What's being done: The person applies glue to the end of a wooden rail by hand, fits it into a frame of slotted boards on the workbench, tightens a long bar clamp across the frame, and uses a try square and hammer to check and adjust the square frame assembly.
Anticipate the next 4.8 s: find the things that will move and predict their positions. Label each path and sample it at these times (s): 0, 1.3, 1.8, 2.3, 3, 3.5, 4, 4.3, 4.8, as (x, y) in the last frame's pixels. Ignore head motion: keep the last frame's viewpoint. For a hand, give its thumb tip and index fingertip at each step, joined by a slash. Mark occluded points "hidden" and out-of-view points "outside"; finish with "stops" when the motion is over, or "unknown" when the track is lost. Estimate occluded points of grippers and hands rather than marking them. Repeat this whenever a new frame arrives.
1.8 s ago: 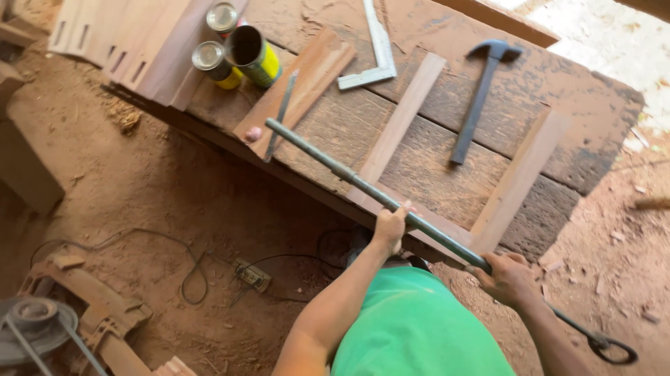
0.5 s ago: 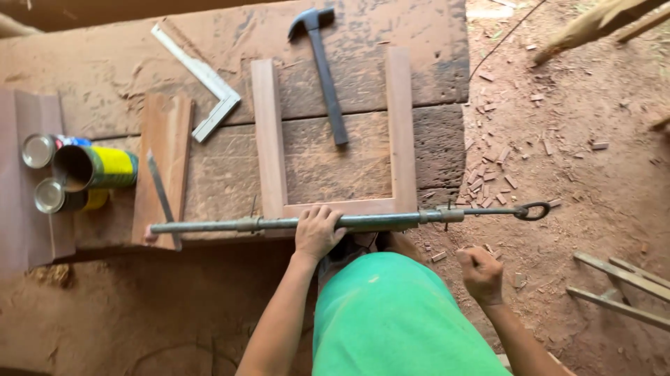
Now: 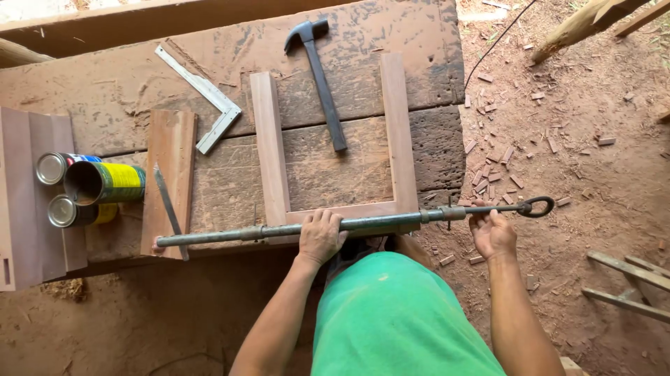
long metal bar clamp: (354, 223) (362, 222) (381, 225) (379, 224) (361, 219) (370, 219) (386, 223) stops
left hand: (345, 235)/(339, 219) (349, 235)/(343, 221) (359, 229)/(349, 219) (358, 227)/(345, 223) (349, 231)/(341, 218) (352, 234)/(346, 220) (358, 227)/(348, 221) stops
right hand: (494, 209)/(490, 203) (490, 202)/(496, 209) (503, 208)/(504, 206) (505, 206)/(504, 207) (497, 195)/(498, 199) (499, 196)/(498, 196) (501, 203)/(497, 200) stops

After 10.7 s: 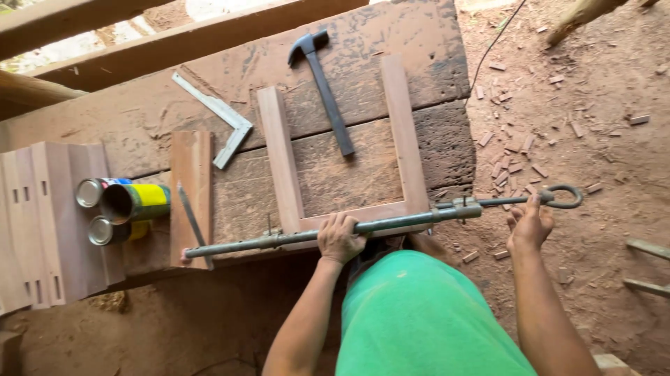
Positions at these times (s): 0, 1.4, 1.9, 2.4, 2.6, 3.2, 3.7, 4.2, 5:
long metal bar clamp: (384, 223) (396, 226) (393, 226) (392, 227) (395, 227) (396, 225) (377, 221) (371, 217) (370, 214)
left hand: (367, 223)/(354, 225) (396, 235)/(370, 225) (393, 239)/(372, 226) (394, 237)/(373, 227) (396, 238)/(374, 227) (364, 239)/(357, 219) (359, 232)/(350, 217) (356, 227)/(349, 215) (363, 227)/(349, 213)
right hand: (538, 195)/(536, 202) (566, 193)/(571, 216) (542, 206)/(572, 194) (575, 213)/(567, 222) (575, 228)/(579, 229) (593, 197)/(609, 188) (555, 189)/(581, 178) (551, 189)/(570, 180) (579, 165)/(556, 185)

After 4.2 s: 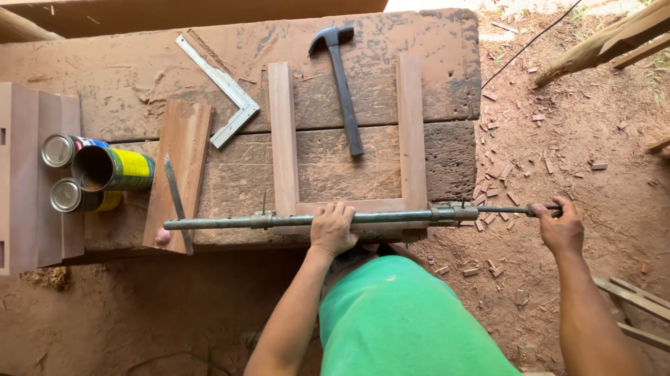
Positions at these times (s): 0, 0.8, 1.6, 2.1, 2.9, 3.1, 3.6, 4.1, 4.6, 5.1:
long metal bar clamp: (366, 217) (366, 215) (370, 217) (378, 219) (381, 218) (376, 219) (376, 218) (375, 218) (372, 218) (377, 220)
left hand: (353, 226)/(348, 212) (358, 227)/(346, 211) (367, 232)/(348, 216) (369, 232)/(349, 219) (376, 239)/(349, 219) (373, 236)/(349, 222) (364, 225)/(349, 217) (371, 233)/(347, 221) (370, 233)/(346, 221) (370, 225)/(345, 222)
right hand: (538, 206)/(554, 199) (565, 186)/(540, 203) (545, 211)/(543, 206) (549, 206)/(550, 208) (544, 197)/(559, 206) (545, 203)/(556, 203) (545, 211)/(556, 200) (552, 207)/(549, 198) (577, 216)/(550, 204) (586, 215)/(557, 201)

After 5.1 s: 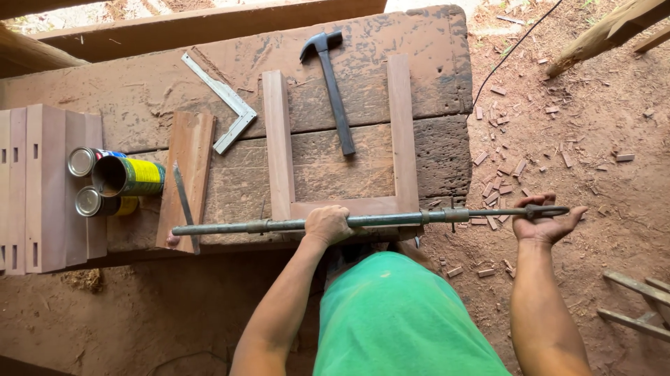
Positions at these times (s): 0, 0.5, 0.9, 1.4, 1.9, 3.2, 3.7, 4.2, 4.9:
long metal bar clamp: (371, 220) (370, 220) (371, 221) (390, 222) (390, 225) (379, 225) (376, 226) stops
right hand: (589, 209)/(557, 194) (570, 198)/(555, 204) (557, 201)/(557, 209) (578, 211)/(571, 205) (581, 209)/(574, 215) (575, 202)/(561, 207) (588, 207)/(574, 213) (575, 203)/(568, 201) (574, 209)/(573, 199)

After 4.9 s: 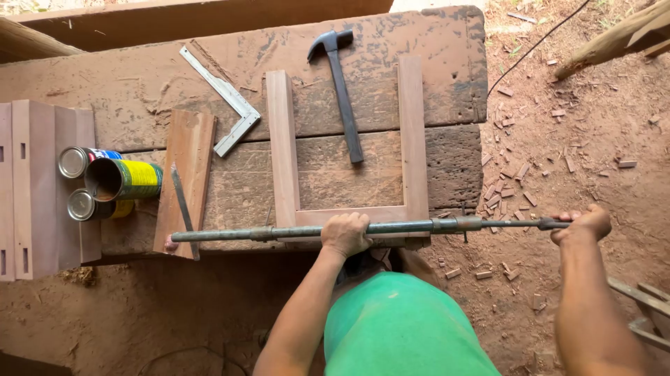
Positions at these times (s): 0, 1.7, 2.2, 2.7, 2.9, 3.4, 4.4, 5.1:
long metal bar clamp: (379, 228) (383, 188) stops
metal try square: (232, 96) (196, 95) (171, 78) (127, 36) (278, 62) (373, 104) stops
left hand: (367, 232)/(359, 225) (240, 137)/(223, 122) (211, 112)/(206, 110) (182, 74)/(188, 74) (320, 125)/(324, 115) (364, 164)/(371, 154) (366, 161)/(374, 151) (369, 164)/(377, 153)

